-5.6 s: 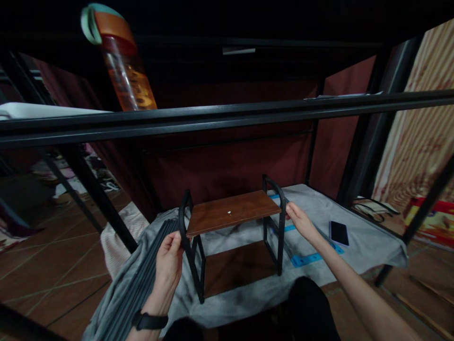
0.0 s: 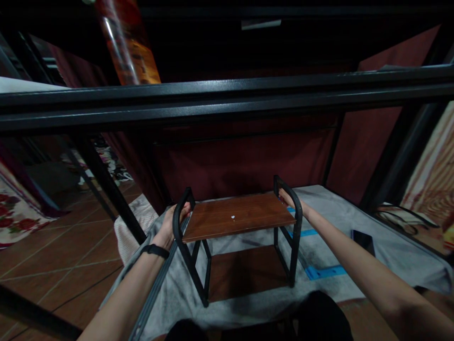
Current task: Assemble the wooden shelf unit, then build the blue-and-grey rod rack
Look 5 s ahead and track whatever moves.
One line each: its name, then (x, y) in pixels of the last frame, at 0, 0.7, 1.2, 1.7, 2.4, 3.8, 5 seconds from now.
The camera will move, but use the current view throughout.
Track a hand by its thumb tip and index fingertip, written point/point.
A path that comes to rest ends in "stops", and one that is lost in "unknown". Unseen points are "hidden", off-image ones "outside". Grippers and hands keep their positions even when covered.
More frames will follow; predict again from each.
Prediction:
left hand: (192, 207)/(189, 206) (194, 207)/(190, 207) (193, 207)/(191, 207) (192, 246)/(190, 245) (208, 301)/(209, 288) (203, 302)/(206, 299) (202, 297)/(206, 297)

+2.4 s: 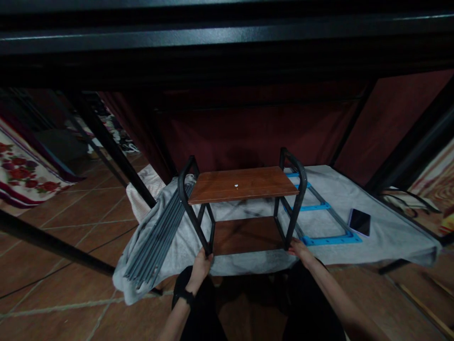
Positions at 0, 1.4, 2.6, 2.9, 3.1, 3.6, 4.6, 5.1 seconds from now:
left hand: (212, 254)/(212, 246) (207, 255)/(210, 253) (207, 252)/(210, 252) (208, 251)/(210, 253) (209, 251)/(210, 253) (212, 247)/(210, 247) (208, 253)/(207, 254) (207, 253)/(208, 256)

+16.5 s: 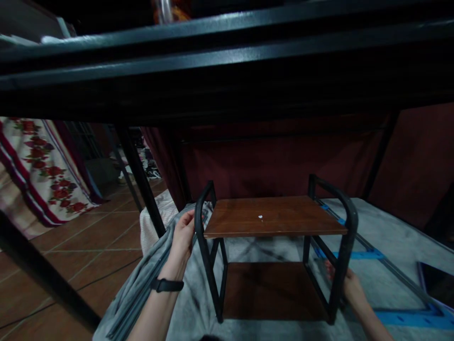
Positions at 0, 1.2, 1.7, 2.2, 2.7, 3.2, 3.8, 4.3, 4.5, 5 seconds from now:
left hand: (202, 216)/(200, 212) (212, 201)/(210, 199) (215, 201)/(211, 204) (218, 202)/(212, 204) stops

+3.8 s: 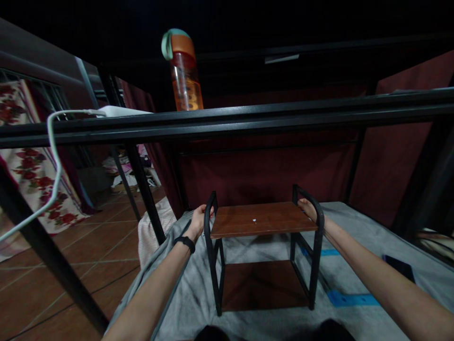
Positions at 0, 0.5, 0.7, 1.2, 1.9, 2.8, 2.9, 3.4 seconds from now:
left hand: (218, 209)/(212, 211) (218, 209)/(212, 212) (219, 209)/(213, 211) (219, 208)/(213, 209) (204, 234)/(204, 233) (209, 236)/(206, 233) stops
right hand: (295, 202)/(300, 208) (296, 202)/(301, 207) (297, 202)/(301, 207) (298, 200)/(301, 204) (327, 227)/(325, 226) (328, 227)/(325, 228) stops

